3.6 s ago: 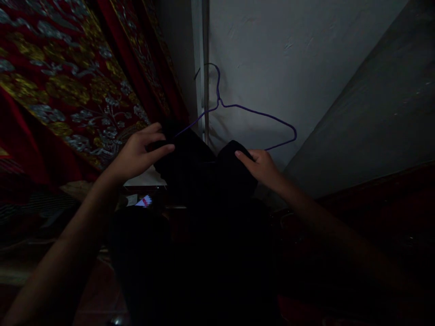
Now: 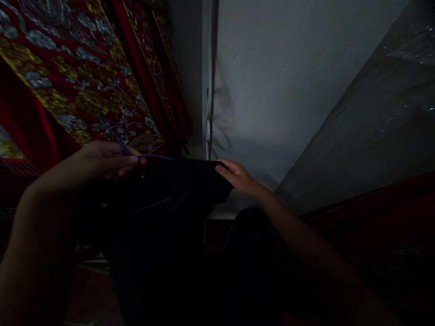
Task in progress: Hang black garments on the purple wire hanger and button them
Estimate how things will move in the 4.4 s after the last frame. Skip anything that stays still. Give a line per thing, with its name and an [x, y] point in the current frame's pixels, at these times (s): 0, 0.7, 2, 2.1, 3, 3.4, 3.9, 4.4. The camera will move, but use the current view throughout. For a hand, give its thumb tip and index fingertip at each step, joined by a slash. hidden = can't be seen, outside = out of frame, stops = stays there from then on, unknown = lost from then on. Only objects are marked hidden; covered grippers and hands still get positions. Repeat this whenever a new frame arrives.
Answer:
black garment: [153, 231] [221, 215] [214, 217] [216, 218] [215, 207] [215, 208] [216, 215] [214, 216]
purple wire hanger: [129, 165] [224, 125] [210, 131] stops
left hand: [131, 138]/[139, 138] [203, 190]/[211, 172] [211, 211]/[212, 213] [214, 215]/[215, 216] [218, 223]/[215, 211] [216, 223]/[213, 216] [212, 219]/[212, 214] [206, 177]/[204, 160]
right hand: [214, 168]/[210, 172] [289, 144]/[283, 144] unknown

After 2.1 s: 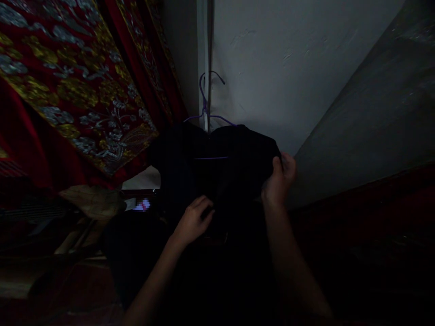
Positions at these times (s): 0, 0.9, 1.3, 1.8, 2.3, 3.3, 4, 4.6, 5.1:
black garment: [216, 213] [215, 202] [215, 202] [215, 210] [214, 211] [203, 220] [211, 232] [198, 225] [207, 221]
left hand: [213, 210]/[215, 211] [218, 218]/[214, 206] [216, 217]/[213, 210] [212, 214]/[211, 209] [205, 171]/[202, 153] [165, 188]/[175, 193] [198, 194]/[197, 200] [178, 202]/[176, 203] [159, 167]/[160, 169]

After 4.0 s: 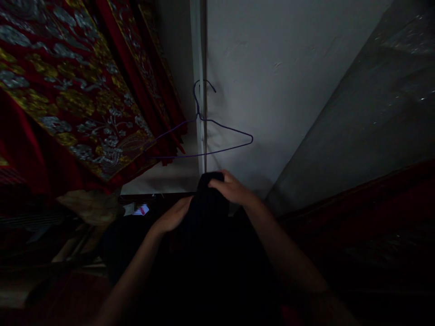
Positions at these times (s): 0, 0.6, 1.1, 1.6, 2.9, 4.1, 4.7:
black garment: [207, 235] [196, 228] [204, 225] [212, 222] [218, 196] [207, 220] [194, 192]
purple wire hanger: [200, 127] [200, 127] [200, 127] [209, 124] [186, 115] [231, 140] [212, 105]
left hand: [195, 198]/[194, 203] [175, 205]/[173, 207] [156, 171]/[157, 173] [175, 148]/[178, 142] [151, 129]/[150, 135] [172, 158]/[181, 156] [168, 182]/[163, 175]
right hand: [208, 181]/[207, 184] [212, 156]/[212, 160] [228, 166]/[231, 171] [251, 155]/[250, 132] [282, 111]/[254, 113] [246, 174]/[256, 146] [233, 147]/[242, 121]

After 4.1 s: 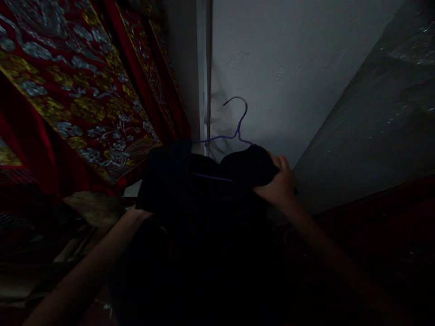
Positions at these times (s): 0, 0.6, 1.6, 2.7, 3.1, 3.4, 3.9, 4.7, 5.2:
black garment: [207, 226] [195, 197] [197, 217] [200, 213] [211, 204] [213, 211] [211, 220] [197, 223] [210, 252]
purple wire hanger: [233, 147] [215, 113] [213, 136] stops
left hand: [175, 163]/[184, 161] [170, 187]/[165, 179] [188, 222]/[190, 222] [197, 225]/[176, 210] [210, 224]/[212, 225] [212, 226]/[212, 229] [207, 152]/[210, 142] [153, 181]/[154, 182] [201, 194]/[201, 194]
right hand: [247, 181]/[258, 153] [235, 154]/[244, 128] [208, 210]/[207, 221] [209, 222]/[209, 228] [209, 208]/[207, 215] [213, 147]/[212, 153] [212, 142]/[214, 153] [200, 203]/[199, 209] [212, 199]/[206, 199]

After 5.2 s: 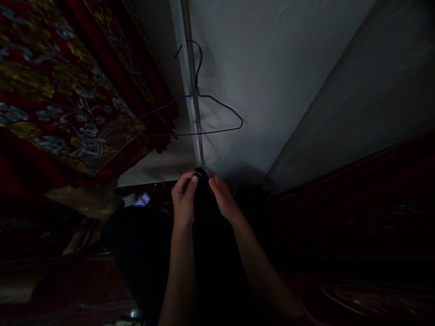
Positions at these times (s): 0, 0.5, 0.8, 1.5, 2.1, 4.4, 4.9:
black garment: [209, 231] [208, 203] [200, 213] [214, 211] [215, 199] [176, 223] [202, 191]
purple wire hanger: [195, 105] [195, 105] [195, 105] [215, 99] [203, 100] [137, 151] [187, 80]
left hand: [194, 176]/[195, 176] [195, 186]/[189, 191] [176, 186]/[173, 186] [168, 136]/[175, 121] [156, 132]/[162, 126] [135, 139]/[129, 149] [167, 152]/[166, 133]
right hand: [207, 179]/[201, 180] [206, 134]/[197, 127] [204, 141]/[204, 146] [228, 149]/[221, 139] [259, 120]/[268, 104] [211, 142]/[210, 151] [273, 89]/[261, 99]

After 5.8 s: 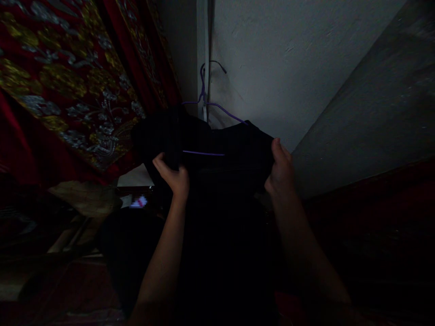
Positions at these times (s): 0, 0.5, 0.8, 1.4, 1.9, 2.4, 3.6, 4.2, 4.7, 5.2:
black garment: [217, 208] [204, 197] [200, 195] [204, 191] [209, 192] [210, 202] [200, 207] [209, 227] [199, 209] [208, 208]
left hand: [178, 164]/[170, 154] [196, 193]/[194, 187] [195, 198]/[194, 190] [199, 196]/[190, 185] [206, 200]/[206, 204] [199, 185]/[197, 181] [174, 181]/[176, 187] [204, 179]/[209, 179] [176, 164]/[172, 177] [157, 173]/[163, 174]
right hand: [275, 136]/[263, 136] [215, 190]/[210, 199] [207, 190]/[205, 203] [204, 196]/[204, 205] [207, 189]/[203, 199] [205, 122]/[204, 134] [202, 200]/[204, 212] [214, 175]/[207, 175] [211, 140]/[211, 144] [222, 147]/[232, 156]

